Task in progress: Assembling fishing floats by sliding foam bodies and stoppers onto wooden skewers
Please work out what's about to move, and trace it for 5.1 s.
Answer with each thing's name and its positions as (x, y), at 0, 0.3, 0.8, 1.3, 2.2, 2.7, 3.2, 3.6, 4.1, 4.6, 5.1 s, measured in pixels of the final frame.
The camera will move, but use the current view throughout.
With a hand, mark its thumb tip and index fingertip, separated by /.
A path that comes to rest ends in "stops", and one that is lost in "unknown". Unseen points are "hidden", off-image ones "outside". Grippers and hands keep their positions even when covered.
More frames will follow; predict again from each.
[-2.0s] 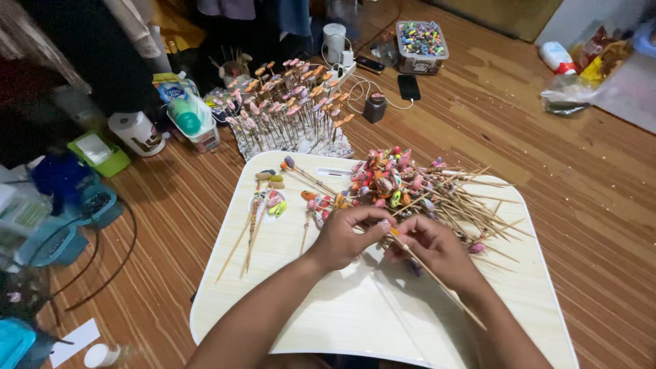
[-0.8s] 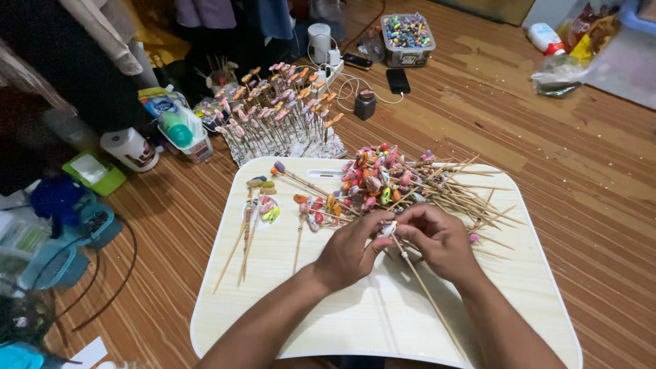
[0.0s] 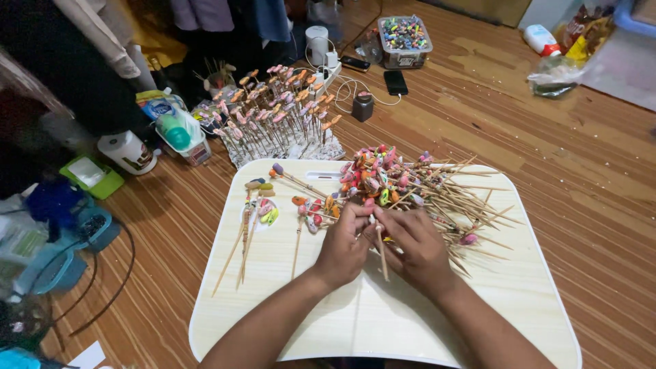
white foam float body: (373, 218) (375, 222) (378, 222) (381, 225) (374, 242) (387, 255) (386, 249) (388, 264) (395, 250) (396, 250) (387, 237)
wooden skewer with tan tip: (382, 252) (416, 263) (378, 249) (374, 231) (396, 209) (375, 254) (371, 245) (370, 260) (374, 247) (378, 245) (374, 237)
small orange blade tool: (386, 230) (379, 243) (386, 246) (392, 250) (388, 250) (415, 244) (413, 238) (409, 244) (415, 236) stops
left hand: (375, 224)/(374, 212) (385, 230)/(376, 216) (379, 227)/(389, 209) (386, 230)/(381, 225) (383, 247)/(378, 220) (387, 264)/(387, 248) (392, 267)/(394, 240) (397, 283)/(399, 255) (392, 262)/(394, 243) (394, 259)/(398, 240) (387, 241)/(384, 225)
right hand: (374, 236)/(377, 212) (378, 234)/(382, 207) (380, 238)/(383, 229) (379, 240)/(396, 247) (384, 259)/(368, 232) (392, 258)/(389, 254) (398, 256)/(395, 249) (392, 267)/(386, 254) (402, 251)/(400, 244) (402, 248)/(398, 241) (393, 243)/(394, 240)

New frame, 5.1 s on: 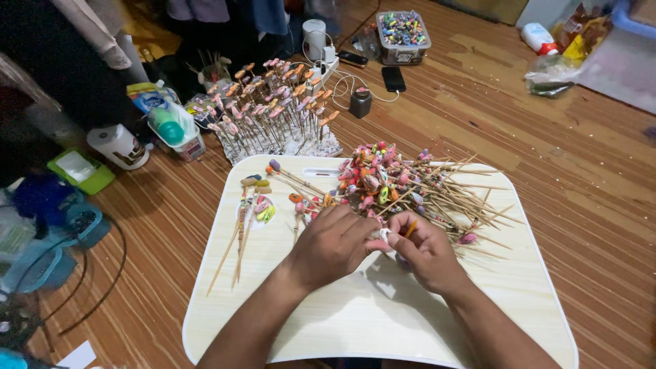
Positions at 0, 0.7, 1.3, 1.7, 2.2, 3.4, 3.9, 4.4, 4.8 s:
white foam float body: (384, 235) (387, 238) (406, 224) (388, 228) (384, 232) (385, 247) (382, 225) stops
wooden skewer with tan tip: (373, 235) (373, 233) (305, 248) (303, 242) stops
small orange blade tool: (411, 230) (415, 230) (432, 220) (414, 224) (412, 233) (414, 238) (419, 241) (412, 242) (412, 239)
left hand: (385, 239)/(381, 222) (381, 239)/(383, 222) (372, 262)/(367, 247) (377, 230)/(361, 224) (389, 242)/(379, 235) (382, 243)/(376, 236) (380, 229)/(380, 221) stops
right hand: (390, 240)/(391, 237) (396, 241)/(396, 241) (410, 228)/(413, 225) (393, 235)/(397, 229) (384, 239)/(387, 235) (396, 241)/(383, 248) (383, 240)/(382, 229) (378, 236)/(379, 214) (385, 227)/(383, 215)

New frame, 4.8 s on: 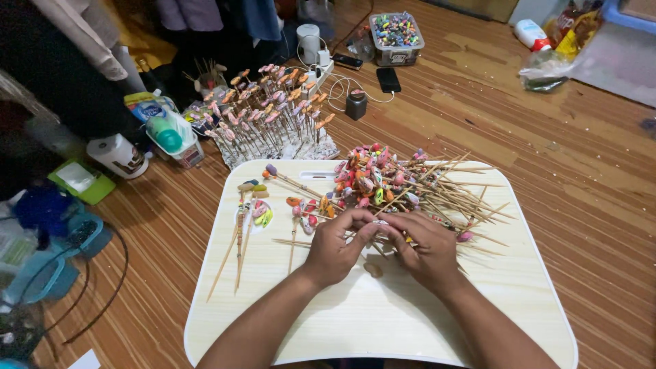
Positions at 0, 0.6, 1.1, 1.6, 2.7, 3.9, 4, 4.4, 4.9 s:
white foam float body: (381, 223) (377, 230) (367, 238) (364, 228) (373, 232) (363, 220) (365, 220) (364, 222) (368, 219)
small orange blade tool: (409, 239) (414, 228) (392, 240) (402, 239) (400, 240) (399, 224) stops
left hand: (376, 227)/(377, 222) (370, 229)/(372, 223) (365, 234)/(369, 223) (361, 230)/(363, 223) (370, 233)/(374, 224) (368, 228)/(365, 213) (366, 225)/(366, 214) (365, 224)/(367, 213) (373, 230)/(364, 206)

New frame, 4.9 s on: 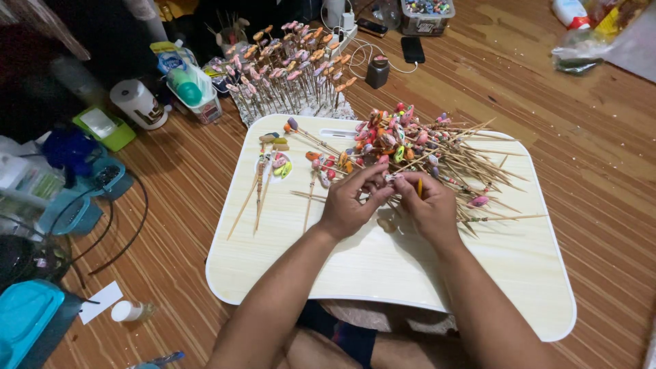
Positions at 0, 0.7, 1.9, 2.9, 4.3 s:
white foam float body: (391, 178) (373, 170) (301, 184) stops
small orange blade tool: (420, 189) (417, 194) (391, 215) (429, 185) (443, 221)
left hand: (394, 190)/(387, 167) (372, 176)/(370, 163) (351, 213)/(351, 201) (380, 207)/(388, 190) (375, 193)/(377, 176)
right hand: (401, 183)/(397, 181) (395, 187)/(394, 176) (383, 227)/(382, 214) (409, 181)/(406, 176) (437, 235)/(442, 233)

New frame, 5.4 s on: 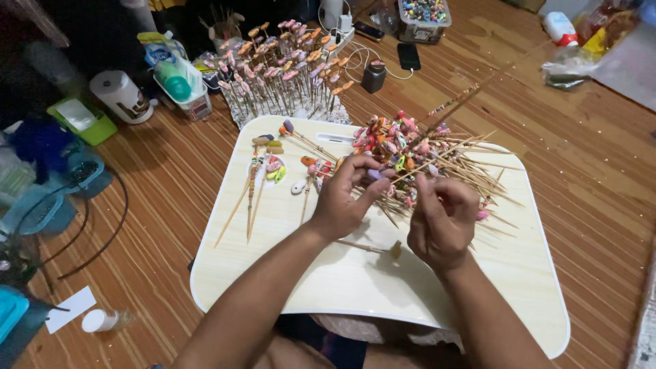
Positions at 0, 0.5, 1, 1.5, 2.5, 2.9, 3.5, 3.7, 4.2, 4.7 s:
beaded skewer with purple float: (449, 115) (444, 134) (455, 120) (463, 134) (463, 221) (462, 140) (471, 165) (477, 177) (453, 207) (454, 202)
left hand: (387, 183)/(380, 166) (395, 195)/(392, 174) (392, 193)/(389, 172) (391, 191)/(391, 171) (385, 195)/(392, 168) (388, 199)/(387, 175) (388, 198)/(388, 178) (390, 196)/(390, 173) (390, 199)/(395, 176) (388, 205)/(393, 181)
right hand: (422, 198)/(419, 179) (403, 185)/(400, 183) (401, 187)/(400, 184) (401, 189)/(398, 184) (398, 195)/(401, 191) (402, 193)/(405, 188) (401, 196)/(398, 194) (404, 195)/(404, 190) (402, 202)/(402, 196) (395, 200)/(402, 206)

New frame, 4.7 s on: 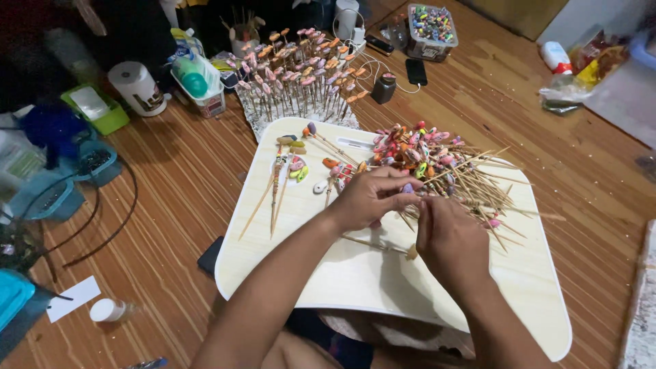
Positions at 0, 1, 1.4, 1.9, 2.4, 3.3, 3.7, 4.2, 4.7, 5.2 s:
beaded skewer with purple float: (482, 205) (454, 272) (452, 273) (473, 256) (481, 254) (480, 268) (465, 291) (405, 264) (422, 220) (466, 265)
left hand: (417, 205)/(421, 183) (411, 208)/(424, 195) (418, 211)/(428, 200) (417, 207)/(421, 200) (419, 203)/(423, 194) (428, 211)/(433, 194) (436, 224)/(449, 206) (421, 226)/(425, 213) (410, 197)/(404, 183) (420, 214)/(412, 201)
right hand: (422, 201)/(426, 207) (429, 217)/(423, 206) (428, 222)/(423, 226) (426, 216)/(417, 222) (420, 219)/(423, 210) (431, 210)/(434, 201) (435, 212)/(437, 211) (442, 209)/(434, 216) (430, 212)/(439, 184) (419, 215)/(425, 188)

